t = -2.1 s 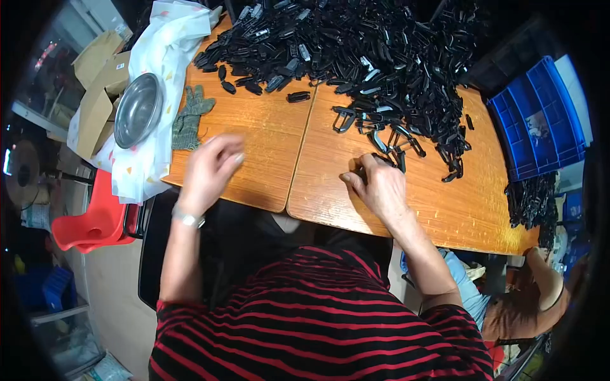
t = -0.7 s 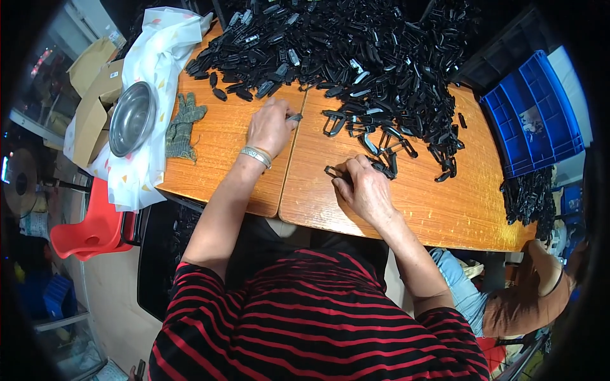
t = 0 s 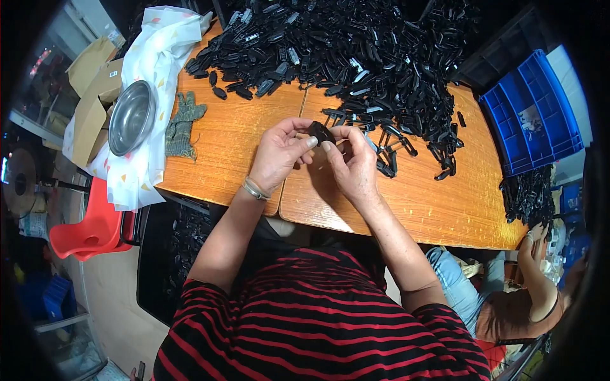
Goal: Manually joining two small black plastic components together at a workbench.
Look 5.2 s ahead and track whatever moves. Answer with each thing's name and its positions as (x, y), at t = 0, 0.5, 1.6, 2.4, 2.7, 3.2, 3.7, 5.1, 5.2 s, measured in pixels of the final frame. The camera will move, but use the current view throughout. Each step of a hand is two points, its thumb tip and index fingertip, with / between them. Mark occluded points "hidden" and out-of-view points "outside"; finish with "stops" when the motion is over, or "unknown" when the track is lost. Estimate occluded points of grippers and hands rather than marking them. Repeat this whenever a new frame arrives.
black plastic insert: (316, 130) (309, 144) hidden hidden hidden hidden hidden hidden hidden
black plastic frame: (327, 136) (317, 153) hidden hidden hidden hidden hidden hidden hidden
black plastic insert: hidden hidden (254, 93) (278, 122) (285, 128) (293, 130) (290, 145) hidden hidden
black plastic frame: hidden hidden (331, 129) (311, 139) (301, 132) (304, 137) (298, 153) hidden hidden
black plastic frame: hidden hidden hidden hidden hidden hidden (318, 131) (320, 154) (319, 153)
left hand: (312, 138)/(313, 125) (310, 144)/(316, 135) (259, 99)/(255, 87) (274, 126)/(276, 114) (289, 137)/(287, 123) (292, 140)/(293, 121) (291, 146)/(299, 141) (267, 115)/(261, 105) (268, 116)/(263, 106)
right hand: (326, 144)/(331, 132) (312, 156)/(323, 137) (339, 136)/(340, 131) (316, 147)/(318, 133) (303, 137)/(305, 125) (305, 145)/(310, 131) (297, 161)/(309, 137) (323, 159)/(330, 151) (322, 158)/(328, 150)

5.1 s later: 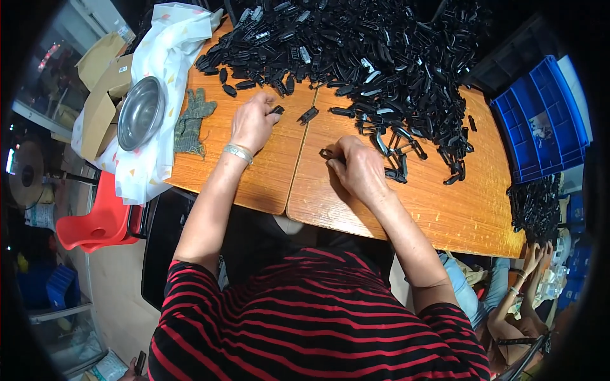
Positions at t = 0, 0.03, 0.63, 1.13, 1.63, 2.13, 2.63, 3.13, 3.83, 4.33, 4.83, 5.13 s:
black plastic insert: (276, 111) (278, 111) (307, 129) (307, 136) (295, 163) hidden hidden hidden hidden hidden hidden hidden
black plastic frame: (330, 154) (329, 153) (317, 136) (317, 143) (298, 169) hidden hidden hidden hidden hidden hidden hidden
black plastic insert: (308, 115) (308, 115) (308, 115) (308, 115) (308, 115) (308, 115) (311, 113) (304, 120) (319, 137) (321, 143) hidden hidden
black plastic frame: hidden hidden hidden hidden hidden hidden (371, 139) (358, 152) (332, 143) (331, 150) hidden hidden
left hand: (277, 113)/(272, 103) (278, 114)/(273, 104) (303, 138)/(306, 122) (306, 146)/(308, 129) (290, 150)/(302, 161) (208, 196)/(209, 184) (310, 116)/(301, 105) (309, 127)/(301, 116) (322, 145)/(329, 131) (326, 150)/(328, 128) (310, 156)/(322, 166) (238, 205)/(245, 198)
right hand: (333, 159)/(339, 152) (332, 159)/(338, 150) (317, 144)/(319, 129) (314, 151)/(318, 135) (284, 176)/(294, 150) (374, 177)/(375, 163) (367, 138)/(372, 131) (360, 157)/(369, 148) (330, 148)/(335, 136) (326, 157)/(333, 142) (296, 181)/(302, 148) (287, 192)/(283, 172)

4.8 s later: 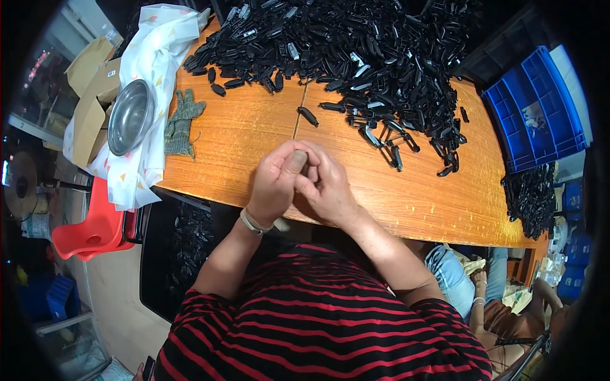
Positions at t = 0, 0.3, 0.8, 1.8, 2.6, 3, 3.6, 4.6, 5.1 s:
black plastic insert: (268, 86) (268, 86) (267, 83) (276, 120) (286, 131) (291, 147) hidden hidden hidden
black plastic frame: (308, 116) (308, 116) (300, 107) (300, 119) (299, 136) (295, 151) hidden hidden hidden
black plastic insert: (278, 81) (278, 81) (278, 81) (278, 81) (278, 81) (278, 81) (278, 81) (300, 113) (305, 116)
black plastic frame: (332, 107) (332, 107) (332, 107) (332, 107) (332, 107) (332, 107) (333, 107) (311, 117) (316, 121)
left hand: (302, 153)/(314, 162) (232, 205)/(239, 198) (273, 83)/(271, 78) (277, 121)/(277, 110) (293, 136)/(293, 116) (287, 136)/(301, 137) (233, 145)/(234, 134) (300, 122)/(300, 110) (304, 127)/(304, 112)
right hand: (289, 179)/(293, 145) (281, 190)/(276, 170) (311, 122)/(299, 112) (302, 126)/(308, 118) (298, 142)/(300, 131) (285, 159)/(290, 130) (335, 110)/(340, 103) (315, 126)/(318, 113) (313, 128)/(316, 115)

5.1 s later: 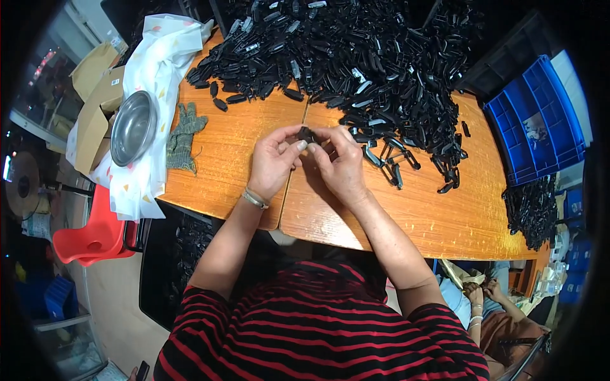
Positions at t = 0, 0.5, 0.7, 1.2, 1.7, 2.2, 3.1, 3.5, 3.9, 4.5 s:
black plastic insert: (305, 134) (297, 152) (264, 180) hidden hidden hidden hidden hidden hidden hidden
black plastic frame: (315, 140) (300, 160) (263, 186) hidden hidden hidden hidden hidden hidden hidden
bunch of black plastic inserts: hidden hidden hidden hidden (333, 100) (317, 129) (307, 145) hidden hidden hidden
bunch of black plastic frames: hidden hidden (369, 137) (364, 122) (362, 147) (359, 156) hidden hidden hidden hidden
black plastic insert: hidden hidden hidden hidden hidden hidden hidden (309, 150) (303, 151) (312, 164)
black plastic frame: hidden hidden hidden hidden hidden hidden (336, 183) (337, 182) (341, 182) (323, 170)
left hand: (304, 144)/(305, 129) (290, 137)/(305, 149) (257, 161)/(266, 178) (238, 163)/(239, 152) (344, 105)/(352, 87) (308, 144)/(321, 128) (294, 148)/(295, 142) (306, 156)/(307, 147) (301, 159)/(298, 151) (309, 172)/(312, 155)
right hand: (313, 145)/(316, 132) (286, 168)/(298, 141) (289, 191)/(294, 166) (345, 127)/(349, 107) (347, 160)/(344, 138) (360, 161)/(356, 138) (345, 167)/(345, 160) (330, 185)/(339, 177) (344, 190)/(348, 178) (324, 176)/(328, 165)

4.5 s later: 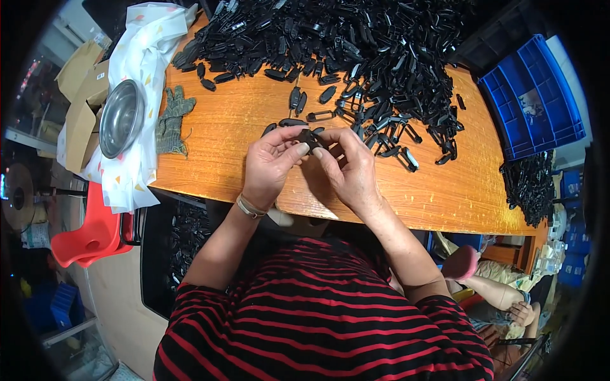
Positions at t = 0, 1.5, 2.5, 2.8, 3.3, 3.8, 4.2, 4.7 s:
black plastic insert: (295, 97) (295, 97) (306, 117) (308, 118) (304, 138) (218, 197) hidden hidden
black plastic frame: hidden (314, 149) (319, 121) (318, 125) (311, 145) (216, 202) hidden hidden
black plastic frame: (320, 116) (320, 116) (320, 116) (320, 116) (320, 116) (320, 116) (307, 114) (312, 123)
left hand: (303, 146)/(305, 128) (263, 124)/(261, 118) (302, 123)/(304, 110) (303, 128)/(305, 112) (306, 140)/(314, 138) (222, 183)/(229, 192) (244, 109)/(247, 98) (266, 82)/(263, 80)
right hand: (319, 150)/(323, 137) (320, 153)/(322, 140) (317, 130)/(324, 116) (314, 132)/(321, 119) (303, 153)/(316, 127) (269, 180)/(268, 158) (315, 114)/(304, 105) (321, 128)/(317, 122)

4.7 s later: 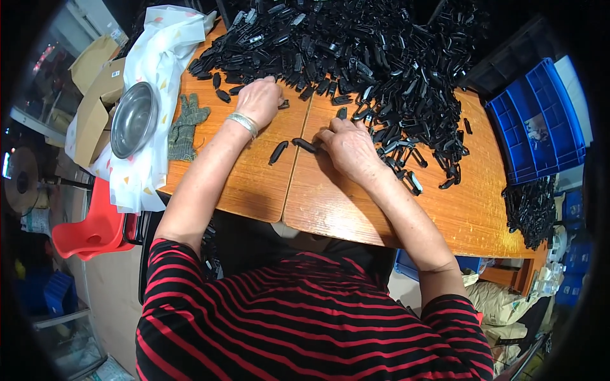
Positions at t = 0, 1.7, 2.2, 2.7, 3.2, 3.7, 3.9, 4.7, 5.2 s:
black plastic insert: (280, 103) (267, 182) hidden hidden hidden hidden hidden hidden hidden
black plastic frame: (321, 141) (269, 189) hidden hidden hidden hidden hidden hidden hidden
black plastic frame: (278, 152) (278, 152) (275, 157) (286, 165) (313, 169) (312, 173) (312, 172) (311, 156) (299, 160)
bunch of black plastic inserts: hidden hidden (240, 85) (257, 82) (282, 117) stops
black plastic insert: hidden hidden hidden hidden (266, 126) (269, 138) (269, 137) (286, 150) (290, 153)
left hand: (279, 97)/(276, 95) (258, 165)/(274, 182) (209, 128)/(206, 117) (259, 77)/(244, 69) (261, 118)/(255, 101) (264, 137)/(267, 132) (263, 135)/(259, 133) (286, 155)/(284, 141) (287, 161)/(290, 148)
right hand: (330, 147)/(326, 140) (261, 198)/(269, 163) (276, 163)/(284, 150) (289, 169)/(292, 158) (315, 175)/(325, 166) (316, 179)/(322, 173) (317, 181)/(320, 172) (309, 163)/(316, 154) (301, 165)/(304, 152)

